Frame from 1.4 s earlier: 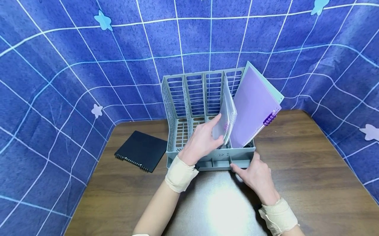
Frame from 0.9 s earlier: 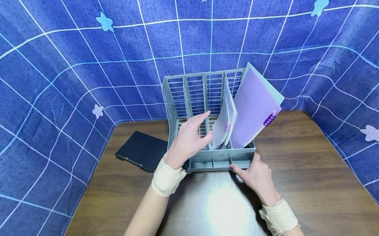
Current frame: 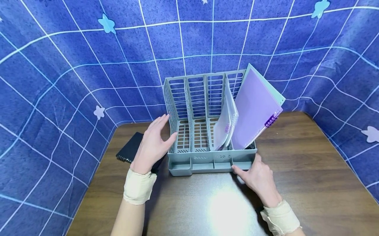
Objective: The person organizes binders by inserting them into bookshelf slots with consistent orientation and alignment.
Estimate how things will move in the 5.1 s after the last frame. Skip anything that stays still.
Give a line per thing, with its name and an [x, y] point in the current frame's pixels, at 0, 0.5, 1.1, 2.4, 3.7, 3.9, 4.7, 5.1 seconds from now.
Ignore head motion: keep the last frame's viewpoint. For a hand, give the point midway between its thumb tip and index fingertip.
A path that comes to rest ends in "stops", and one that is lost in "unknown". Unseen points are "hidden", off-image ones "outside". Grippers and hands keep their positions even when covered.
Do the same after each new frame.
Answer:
black spiral notebook: [134, 148] [134, 148] [134, 148] [146, 150] [146, 149] [145, 149] [144, 146] [142, 144]
left hand: [169, 124] [150, 136] [144, 155] [148, 164] [147, 162] [147, 161] [144, 161] [141, 158]

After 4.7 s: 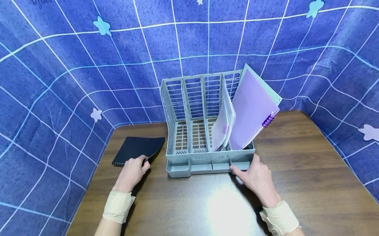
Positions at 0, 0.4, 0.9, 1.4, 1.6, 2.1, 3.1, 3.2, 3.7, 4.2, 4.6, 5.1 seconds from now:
black spiral notebook: [139, 149] [137, 148] [135, 145] [134, 136] [131, 134] [127, 135] [122, 114] [123, 111] [132, 103] [145, 95] [163, 92] [186, 92]
left hand: [142, 163] [139, 160] [133, 155] [122, 148] [117, 146] [109, 140] [99, 123] [99, 121] [108, 113] [123, 107] [143, 102] [168, 100]

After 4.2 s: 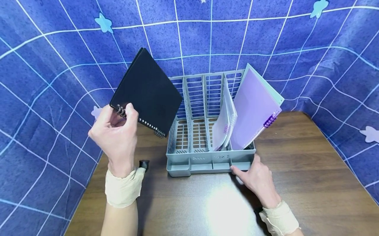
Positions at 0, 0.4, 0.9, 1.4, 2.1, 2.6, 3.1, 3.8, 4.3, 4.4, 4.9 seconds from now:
black spiral notebook: [146, 93] [164, 91] [188, 91] [206, 95] [213, 103] [214, 109] [217, 112] [222, 117] stops
left hand: [124, 105] [144, 101] [169, 99] [191, 101] [204, 107] [208, 114] [210, 120] [218, 121] [220, 123] [221, 124] [221, 126]

